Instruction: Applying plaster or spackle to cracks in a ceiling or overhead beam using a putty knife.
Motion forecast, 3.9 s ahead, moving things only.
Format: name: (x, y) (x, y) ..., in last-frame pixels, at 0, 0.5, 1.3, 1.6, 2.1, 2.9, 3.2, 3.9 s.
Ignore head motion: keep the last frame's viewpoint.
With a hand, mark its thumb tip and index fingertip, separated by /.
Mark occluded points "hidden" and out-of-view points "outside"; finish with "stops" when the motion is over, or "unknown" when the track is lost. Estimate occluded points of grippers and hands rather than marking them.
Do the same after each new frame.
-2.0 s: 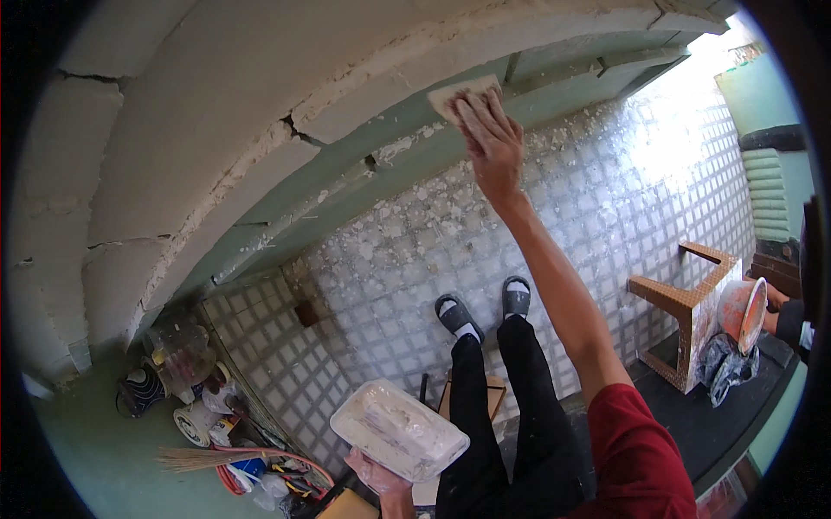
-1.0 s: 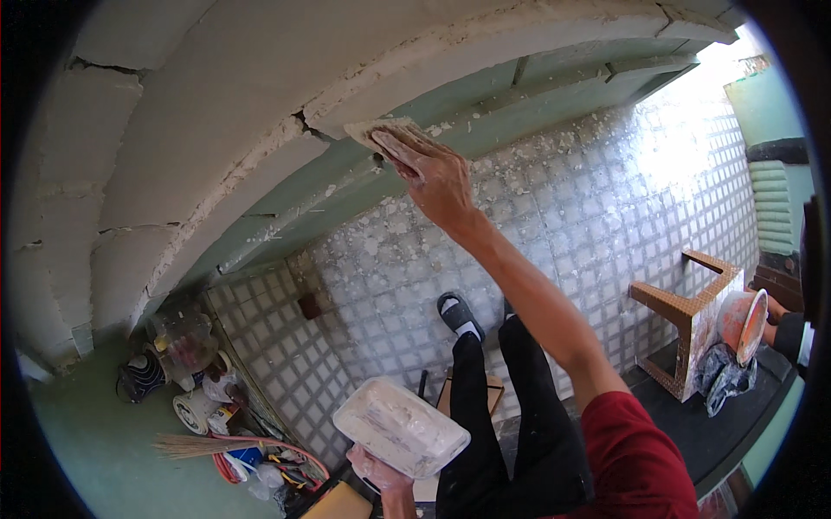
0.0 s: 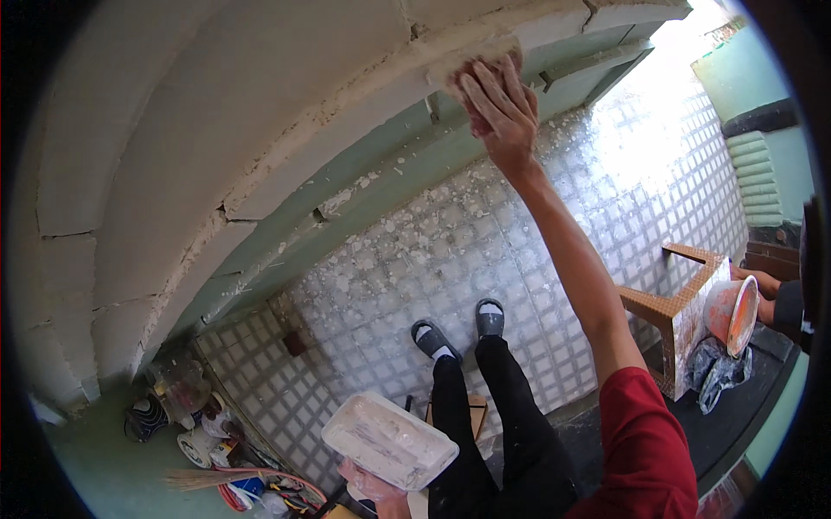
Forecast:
red putty scraper with plaster-coated blade: (478, 75) (517, 76) (392, 185) (342, 192) (344, 170) (313, 205) (408, 131) (504, 96)
white rectangular plastic plaster tray: (390, 441) (392, 439) (388, 448) (372, 454) (358, 455) (343, 451) (342, 453) (352, 446)
left hand: (341, 456)/(354, 424) (343, 456)/(357, 423) (339, 467)/(356, 435) (325, 472)/(343, 439) (313, 471)/(329, 442) (298, 462)/(314, 433) (299, 463)/(314, 436) (306, 456)/(324, 426)
right hand: (471, 106)/(462, 82) (507, 100)/(510, 75) (391, 196)/(384, 178) (343, 190)/(343, 174) (335, 176)/(338, 152) (330, 222)/(317, 194) (400, 160)/(400, 140) (490, 117)/(490, 96)

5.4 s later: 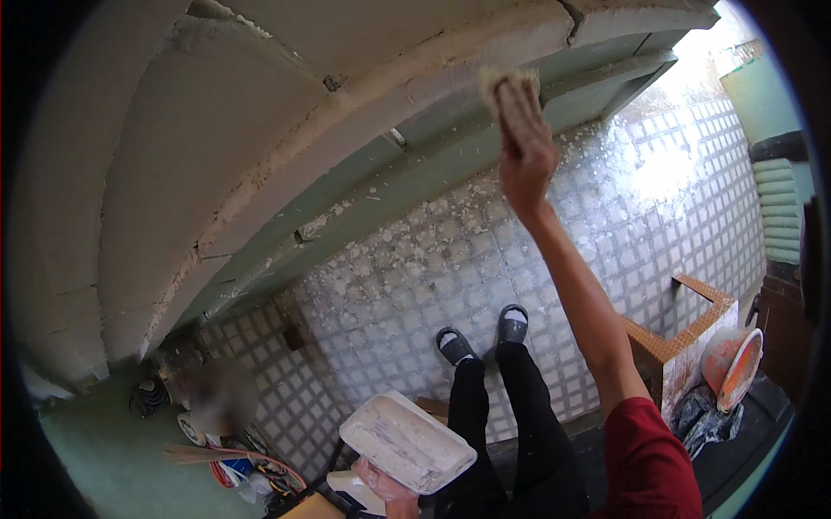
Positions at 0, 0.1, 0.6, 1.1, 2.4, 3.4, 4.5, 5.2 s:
red putty scraper with plaster-coated blade: (510, 100) (530, 76) (465, 119) (476, 108) (366, 163) (505, 62) (466, 106) (537, 66)
white rectangular plastic plaster tray: (406, 442) (403, 441) (391, 442) (385, 441) (378, 449) (402, 445) stops
left hand: (357, 456)/(372, 420) (355, 456)/(371, 421) (340, 455)/(357, 426) (334, 452)/(355, 422) (329, 457)/(348, 428) (346, 456)/(368, 420) (343, 456)/(364, 418) (350, 458)/(370, 421)
right hand: (499, 117)/(498, 89) (523, 98)/(524, 67) (466, 138)/(458, 102) (471, 132)/(462, 95) (375, 182)/(364, 154) (491, 75)/(478, 62) (487, 132)/(475, 88) (513, 93)/(519, 54)

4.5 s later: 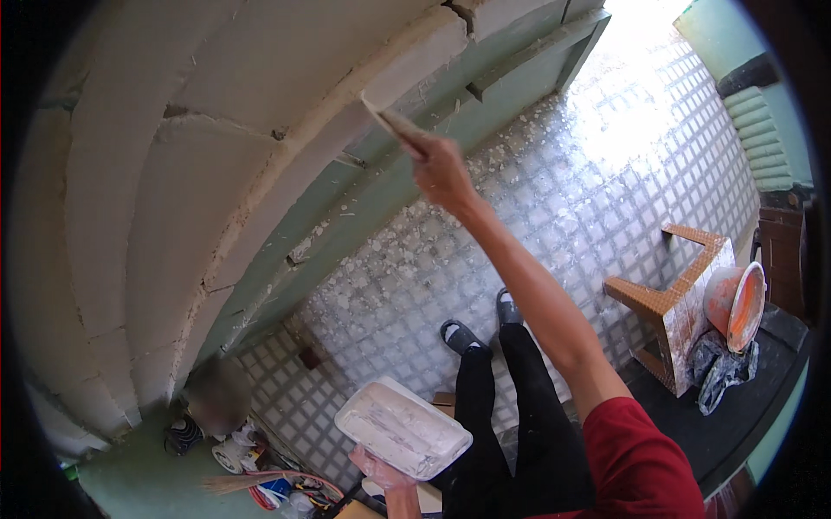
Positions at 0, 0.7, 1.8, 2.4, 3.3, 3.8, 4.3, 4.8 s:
red putty scraper with plaster-coated blade: (393, 125) (445, 73) (426, 80) (431, 88) (477, 64) (382, 144) (423, 113) (356, 160)
right hand: (418, 141)/(396, 108) (431, 103)/(424, 69) (424, 104)/(400, 84) (441, 102)/(434, 74) (467, 82)/(461, 63) (388, 152)/(381, 128) (431, 135)/(408, 116) (370, 169)/(356, 147)

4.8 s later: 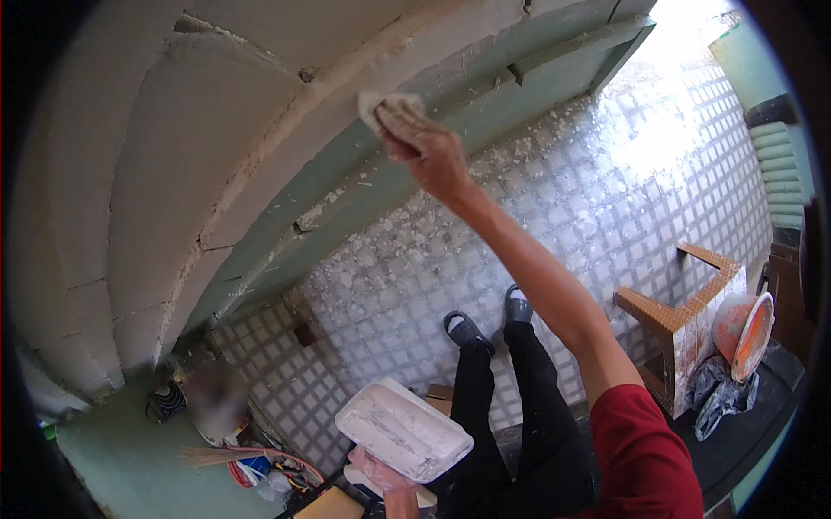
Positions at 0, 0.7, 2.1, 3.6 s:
red putty scraper with plaster-coated blade: (391, 119) (412, 106) (458, 77) (425, 93)
white rectangular plastic plaster tray: (404, 429) (401, 429) (399, 447) (407, 453)
left hand: (354, 443)/(369, 409) (351, 442)/(368, 408) (348, 466)/(362, 429) (357, 469)/(372, 432)
right hand: (404, 132)/(393, 104) (438, 115)/(422, 85) (472, 101)/(469, 69) (438, 103)/(432, 75)

